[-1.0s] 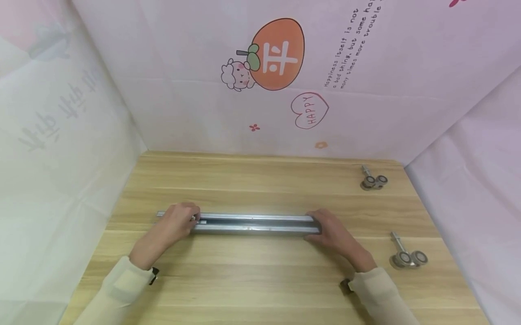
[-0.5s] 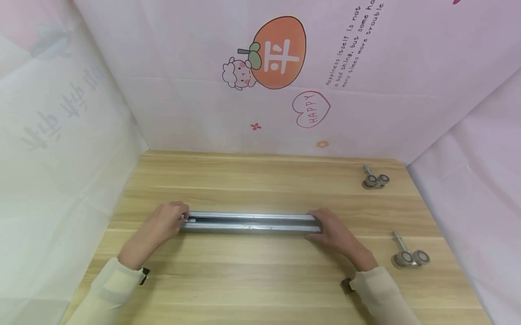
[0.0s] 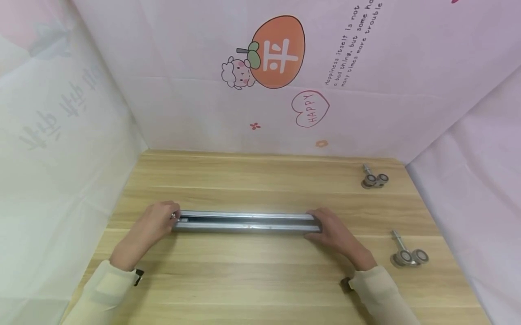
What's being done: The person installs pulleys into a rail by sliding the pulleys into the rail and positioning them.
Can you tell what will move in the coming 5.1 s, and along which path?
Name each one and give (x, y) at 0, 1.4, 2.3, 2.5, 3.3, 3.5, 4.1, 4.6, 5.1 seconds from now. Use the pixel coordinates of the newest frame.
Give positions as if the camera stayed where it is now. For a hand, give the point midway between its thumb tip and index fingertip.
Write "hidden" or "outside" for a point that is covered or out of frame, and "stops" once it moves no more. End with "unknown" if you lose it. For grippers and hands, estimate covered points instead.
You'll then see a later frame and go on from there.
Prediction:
right hand: (310, 226) (310, 225) (332, 217) (348, 213) (398, 231) (398, 233) (398, 236) (401, 236) (400, 225)

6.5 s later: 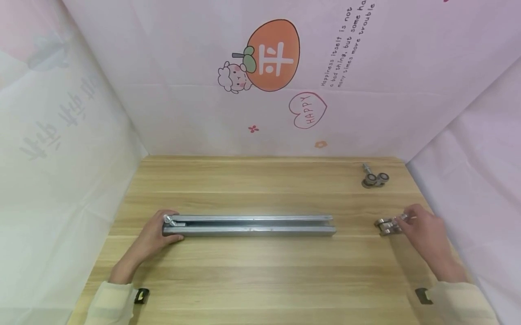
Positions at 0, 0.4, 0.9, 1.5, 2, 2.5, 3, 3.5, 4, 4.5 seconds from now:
metal pulley with bolt: (391, 226) (390, 225) (388, 226) (389, 227) (388, 227) (388, 227) (380, 225) (367, 224) (353, 226) (347, 226)
right hand: (406, 218) (403, 217) (400, 223) (402, 224) (402, 224) (402, 224) (395, 222) (379, 223) (366, 223) (358, 223)

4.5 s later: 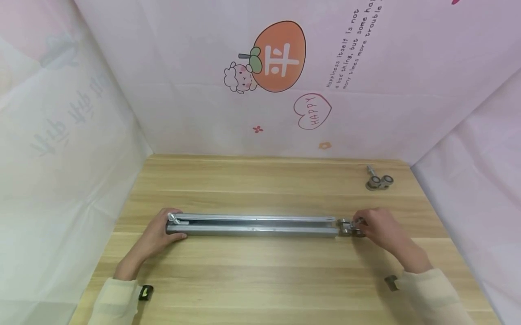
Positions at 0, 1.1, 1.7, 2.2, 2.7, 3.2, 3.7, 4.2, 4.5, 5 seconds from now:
metal pulley with bolt: (350, 227) (345, 226) (339, 224) (335, 223) (331, 223) (328, 223) (321, 223) (313, 223) (307, 223) (298, 222)
right hand: (361, 225) (352, 225) (343, 224) (339, 223) (337, 223) (333, 223) (326, 224) (318, 225) (313, 225) (305, 224)

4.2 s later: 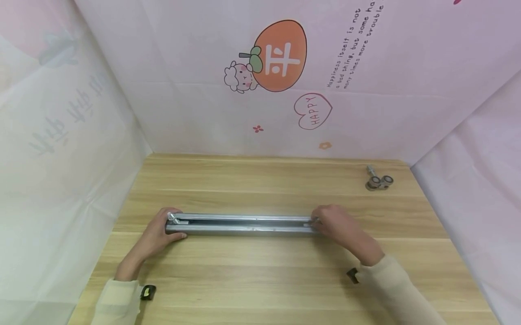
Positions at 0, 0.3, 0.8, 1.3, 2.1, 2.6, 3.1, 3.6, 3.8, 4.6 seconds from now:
metal pulley with bolt: (313, 223) (307, 223) (298, 223) (290, 223) (278, 223) (272, 223) (260, 223) (253, 223) (251, 223) (246, 223)
right hand: (318, 225) (313, 225) (305, 224) (299, 223) (287, 222) (281, 222) (270, 221) (260, 221) (258, 222) (254, 220)

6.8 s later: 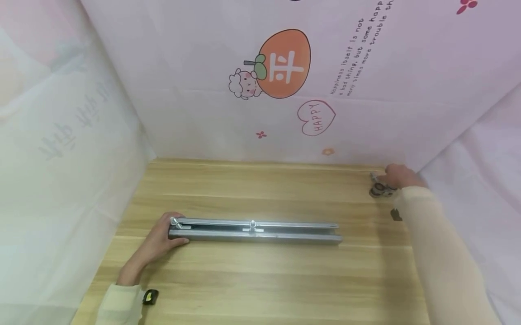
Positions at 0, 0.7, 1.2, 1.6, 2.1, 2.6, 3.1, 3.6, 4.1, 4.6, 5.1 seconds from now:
metal pulley with bolt: (380, 187) (375, 186) (375, 189) (377, 191) (384, 197) (387, 203) (386, 205) (384, 211) (379, 218) (369, 226) (357, 234)
right hand: (385, 178) (380, 185) (382, 188) (383, 190) (396, 194) (399, 199) (397, 200) (395, 206) (389, 215) (378, 221) (368, 229)

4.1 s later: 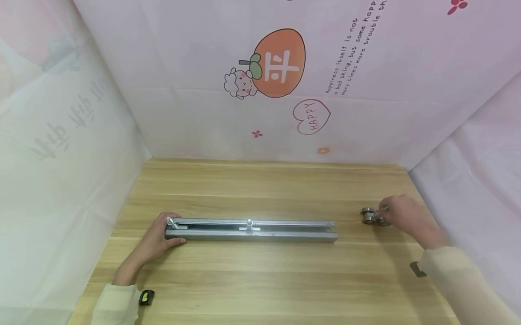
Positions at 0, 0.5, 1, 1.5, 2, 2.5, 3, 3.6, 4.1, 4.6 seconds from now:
metal pulley with bolt: (374, 216) (364, 223) (353, 231) (349, 233) (345, 232) (344, 232) (343, 232) (338, 228) (333, 228) (331, 228)
right hand: (384, 212) (373, 219) (363, 226) (359, 228) (354, 228) (351, 228) (350, 229) (342, 228) (337, 228) (334, 229)

